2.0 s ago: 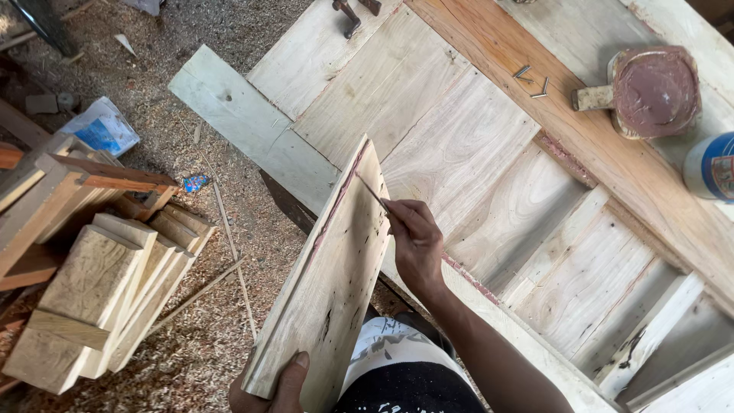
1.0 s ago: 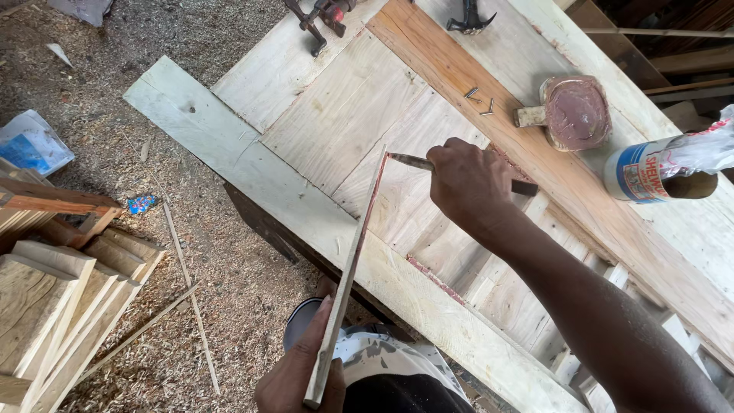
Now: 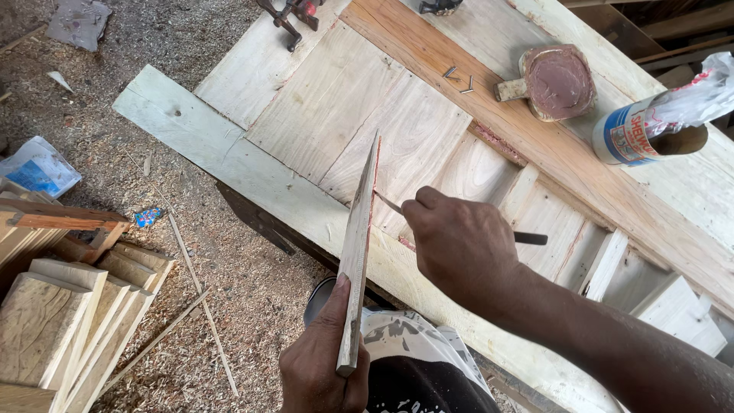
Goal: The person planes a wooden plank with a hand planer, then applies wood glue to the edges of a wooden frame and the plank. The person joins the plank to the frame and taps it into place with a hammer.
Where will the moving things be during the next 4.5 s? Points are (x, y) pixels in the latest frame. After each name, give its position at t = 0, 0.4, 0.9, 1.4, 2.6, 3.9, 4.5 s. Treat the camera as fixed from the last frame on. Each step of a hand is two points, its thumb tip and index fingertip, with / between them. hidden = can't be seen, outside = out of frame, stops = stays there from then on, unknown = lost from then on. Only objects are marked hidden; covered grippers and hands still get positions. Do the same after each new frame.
pale wooden plank with dark knots: (360, 247) (373, 247) (371, 244) (380, 246) (395, 257) (359, 254) (364, 256)
thin metal glue-spreading blade: (456, 224) (438, 284) (500, 257) (474, 171) (465, 328) (454, 236) (477, 329)
left hand: (352, 329)/(338, 281) (370, 325)/(353, 279) (368, 323)/(347, 273) (374, 327)/(356, 274) (408, 332)/(380, 286) (363, 332)/(339, 287) (369, 329)/(344, 285)
right hand: (429, 224)/(420, 223) (425, 299)/(421, 277) (475, 247)/(452, 225) (427, 186)/(433, 188) (453, 347)/(459, 339) (435, 246)/(424, 239) (467, 352)/(442, 320)

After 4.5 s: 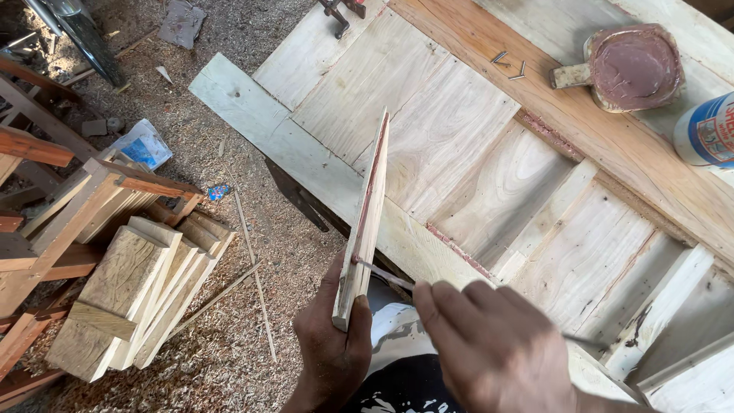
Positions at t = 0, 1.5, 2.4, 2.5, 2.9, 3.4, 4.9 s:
pale wooden plank with dark knots: (365, 224) (344, 215) (348, 219) (352, 216) (357, 216) (354, 215) hidden
thin metal glue-spreading blade: (459, 302) (386, 272) (419, 242) (440, 242) (453, 265) (454, 308) (650, 138)
left hand: (360, 293)/(342, 248) (334, 294)/(322, 250) (341, 300)/(327, 246) (344, 299)/(328, 244) stops
right hand: (446, 324)/(422, 287) (398, 290)/(384, 271) (435, 254)/(429, 226) (436, 255)/(420, 230) (437, 280)/(417, 256) (428, 309)/(416, 289) (654, 145)/(655, 132)

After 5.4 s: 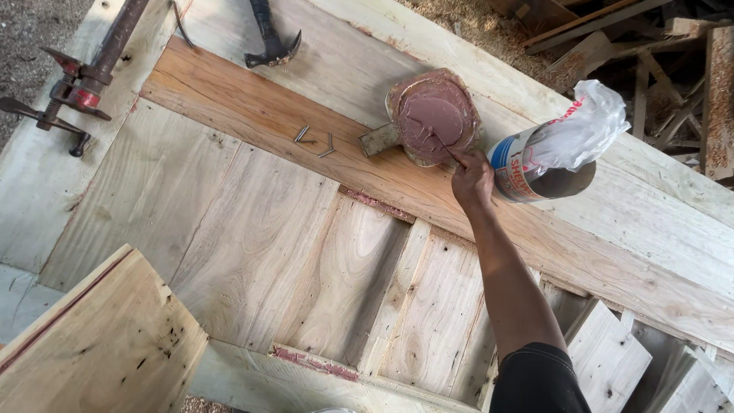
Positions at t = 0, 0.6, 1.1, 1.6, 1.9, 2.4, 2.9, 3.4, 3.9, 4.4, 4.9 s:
pale wooden plank with dark knots: hidden (58, 405) outside outside outside outside outside outside outside outside outside
thin metal glue-spreading blade: (456, 158) (426, 175) outside outside outside outside (26, 398) outside outside outside outside
right hand: (462, 165)/(453, 152) (432, 178)/(428, 168) (110, 405)/outside outside outside outside (49, 404)/outside outside outside outside outside

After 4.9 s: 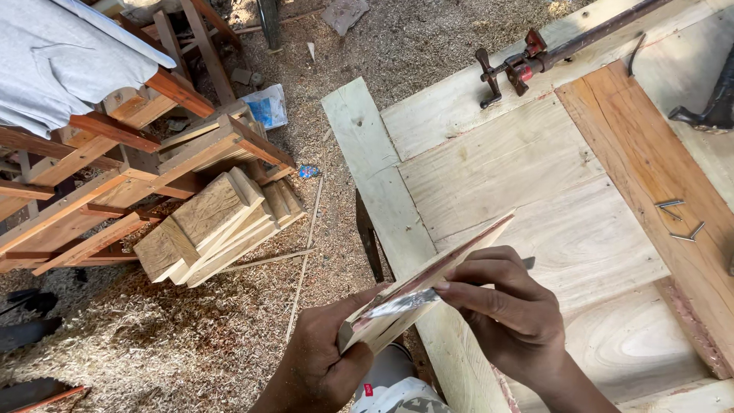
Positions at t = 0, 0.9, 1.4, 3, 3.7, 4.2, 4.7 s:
pale wooden plank with dark knots: (419, 294) (411, 295) (384, 300) hidden hidden (354, 281) (331, 260)
thin metal glue-spreading blade: (447, 289) (446, 258) (654, 282) outside outside (704, 338) (585, 247)
left hand: (357, 349)/(383, 292) (355, 347)/(381, 294) (319, 336)/(328, 290) unknown
right hand: (440, 304)/(439, 287) (440, 265)/(436, 257) (642, 303)/(666, 286) outside outside (689, 323)/(693, 315) (573, 253)/(573, 239)

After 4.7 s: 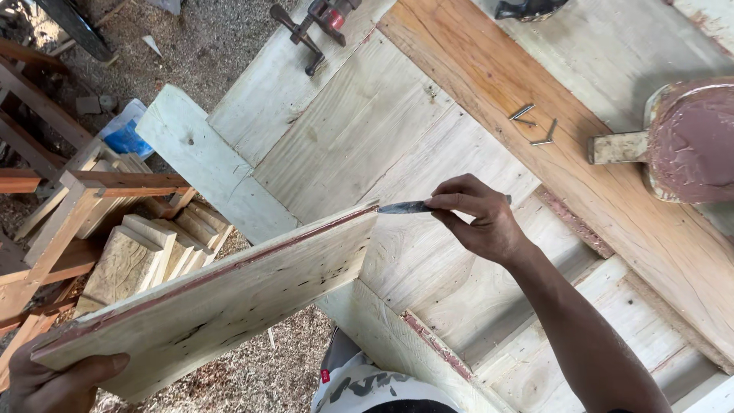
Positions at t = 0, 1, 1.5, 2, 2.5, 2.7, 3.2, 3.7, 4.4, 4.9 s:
pale wooden plank with dark knots: (218, 307) (213, 313) (217, 307) (210, 309) (219, 301) (227, 300) (229, 301) (289, 255) (286, 293) (567, 330)
thin metal glue-spreading blade: (442, 205) (424, 190) (433, 193) (421, 179) (415, 178) (390, 185) (426, 147) (682, 233) (706, 224) (706, 224)
left hand: (108, 369)/(114, 354) (100, 373)/(100, 340) (102, 370)/(98, 340) (99, 366)/(94, 336) (103, 357)/(105, 348) (126, 359)/(115, 356) (110, 354)/(103, 332) (238, 255)/(238, 243) (178, 371)/(163, 351) (396, 385)/(405, 357)
right hand: (434, 214)/(426, 203) (416, 197)/(406, 192) (428, 199)/(419, 192) (408, 189)/(403, 183) (403, 188)/(399, 180) (381, 198)/(371, 191) (422, 157)/(419, 148) (671, 227)/(682, 217) (429, 353)/(414, 325) (629, 389)/(605, 355)

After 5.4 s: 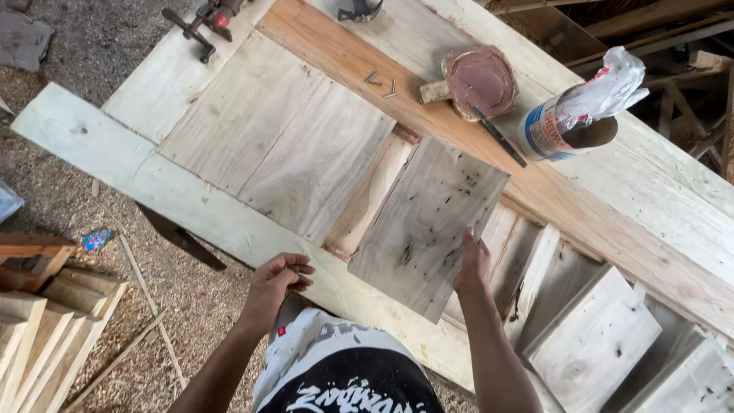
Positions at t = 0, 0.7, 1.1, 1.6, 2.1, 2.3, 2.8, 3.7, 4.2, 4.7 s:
pale wooden plank with dark knots: (429, 227) (414, 215) (410, 212) (408, 207) (401, 205) (402, 207) (399, 204) (411, 195) stops
left hand: (293, 274)/(305, 263) (301, 280)/(312, 274) (301, 284)/(313, 275) (300, 284)/(312, 277) (311, 266)/(320, 257) (332, 237)/(337, 221) (369, 212)/(340, 150) (399, 235)/(406, 200) (401, 230)/(407, 196) (402, 232)/(411, 196)
right hand: (469, 228)/(467, 227) (452, 216)/(457, 222) (448, 211)/(450, 216) (444, 208)/(441, 210) (433, 212)/(440, 221) (431, 213)/(434, 220) (424, 215)/(431, 239) (420, 219)/(451, 208) stops

